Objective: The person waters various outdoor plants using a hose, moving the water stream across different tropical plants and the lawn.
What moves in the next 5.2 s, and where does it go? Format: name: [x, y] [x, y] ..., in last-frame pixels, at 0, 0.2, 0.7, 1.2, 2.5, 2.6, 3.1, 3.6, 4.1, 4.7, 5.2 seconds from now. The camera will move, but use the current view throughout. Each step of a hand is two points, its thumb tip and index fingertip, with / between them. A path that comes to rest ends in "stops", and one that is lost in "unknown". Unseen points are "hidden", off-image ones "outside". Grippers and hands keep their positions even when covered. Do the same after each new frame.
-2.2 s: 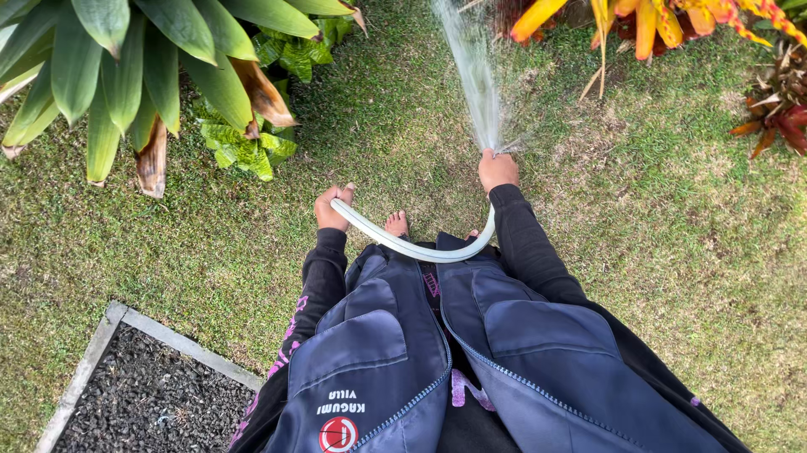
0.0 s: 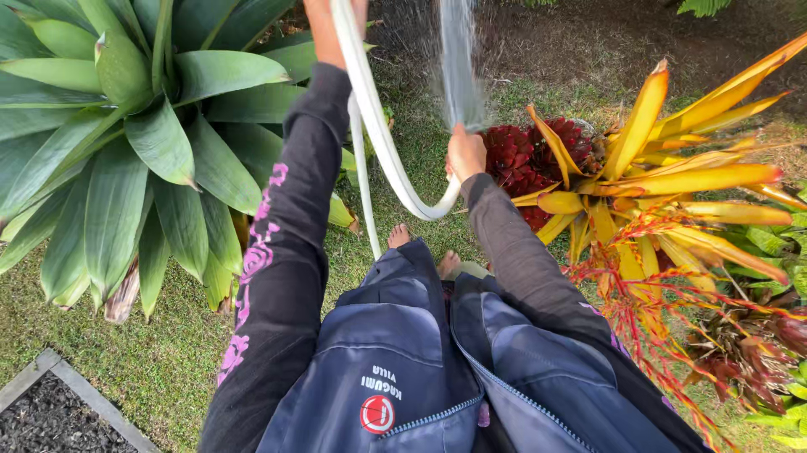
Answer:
white garden hose: [406, 191] [442, 209] [470, 256] [468, 262] [467, 275] [467, 277] [469, 275] [469, 269] [472, 266] [470, 265] [463, 273]
left hand: outside/[361, 33] [405, 89]/[388, 117] [381, 173]/[377, 196] [382, 189]/[379, 213] [404, 187]/[392, 209] [408, 187]/[396, 209] [414, 183]/[403, 204] [404, 178]/[393, 199] [417, 172]/[402, 190] [417, 172]/[402, 190] [407, 179]/[393, 198]
right hand: [460, 127]/[452, 153] [482, 134]/[479, 159] [492, 133]/[489, 153] [495, 121]/[491, 144] [531, 172]/[524, 193] [530, 174]/[525, 194] [532, 181]/[527, 200] [573, 179]/[554, 198] [607, 197]/[592, 210] [606, 199]/[590, 210] [579, 183]/[561, 199]

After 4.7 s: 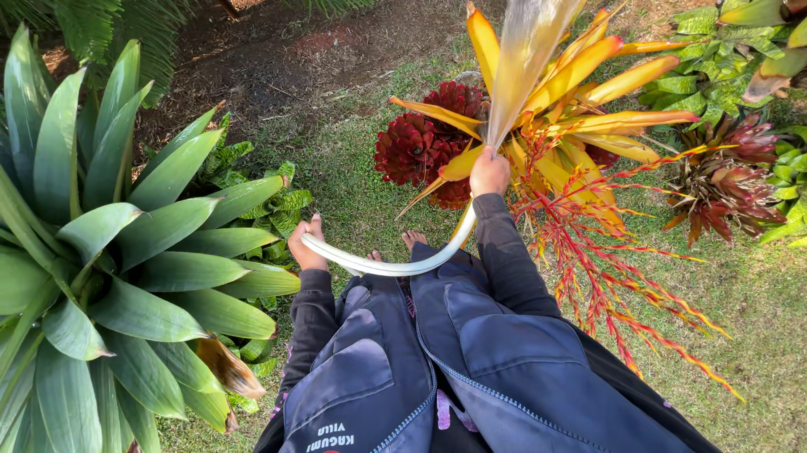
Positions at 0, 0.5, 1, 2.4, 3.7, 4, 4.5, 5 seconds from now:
left hand: [316, 216]/[313, 239] [311, 227]/[308, 250] [310, 232]/[309, 255] [313, 228]/[313, 251] stops
right hand: [491, 145]/[488, 160] [459, 146]/[457, 165] [474, 137]/[467, 149] [489, 139]/[476, 157] stops

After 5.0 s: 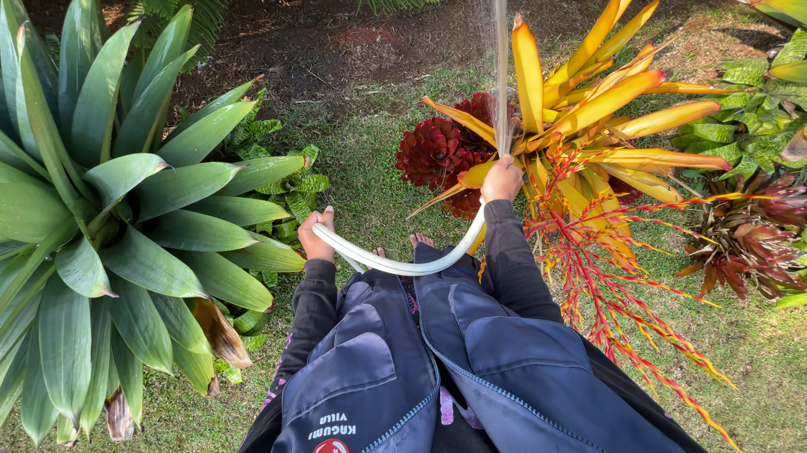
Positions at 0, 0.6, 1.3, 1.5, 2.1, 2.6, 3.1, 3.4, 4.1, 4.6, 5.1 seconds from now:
right hand: [512, 154]/[492, 172] [523, 155]/[501, 173] [534, 159]/[511, 172] [536, 159]/[513, 172] [540, 161]/[517, 172] [543, 163]/[521, 171] [540, 162]/[518, 171] [538, 162]/[515, 171] [533, 159]/[510, 171] [528, 156]/[508, 167] [521, 153]/[501, 165]

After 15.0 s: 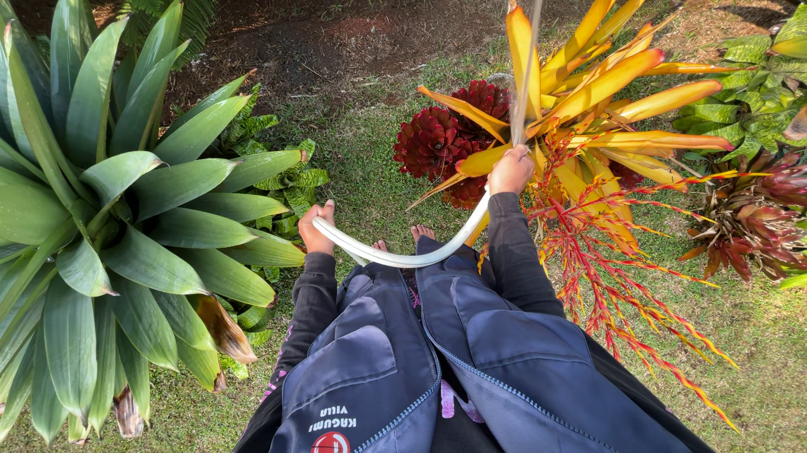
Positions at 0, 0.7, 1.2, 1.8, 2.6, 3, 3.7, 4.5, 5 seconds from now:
white garden hose: [420, 260] [424, 253] [424, 251] [424, 251] [416, 259] [402, 268] [428, 286] [444, 332] [397, 322]
left hand: [329, 202]/[325, 224] [331, 199]/[326, 220] [331, 197]/[326, 218] [331, 196]/[324, 218] [329, 195]/[321, 217] [324, 192]/[314, 213] [343, 209]/[333, 229] [351, 251]/[343, 274] [325, 233]/[312, 253]
right hand: [524, 145]/[504, 158] [541, 139]/[520, 147] [546, 143]/[524, 150] [545, 141]/[522, 149] [535, 152]/[513, 159] [527, 174]/[507, 179] [574, 210]/[552, 212] [573, 247]/[552, 250] [538, 252]/[518, 254]

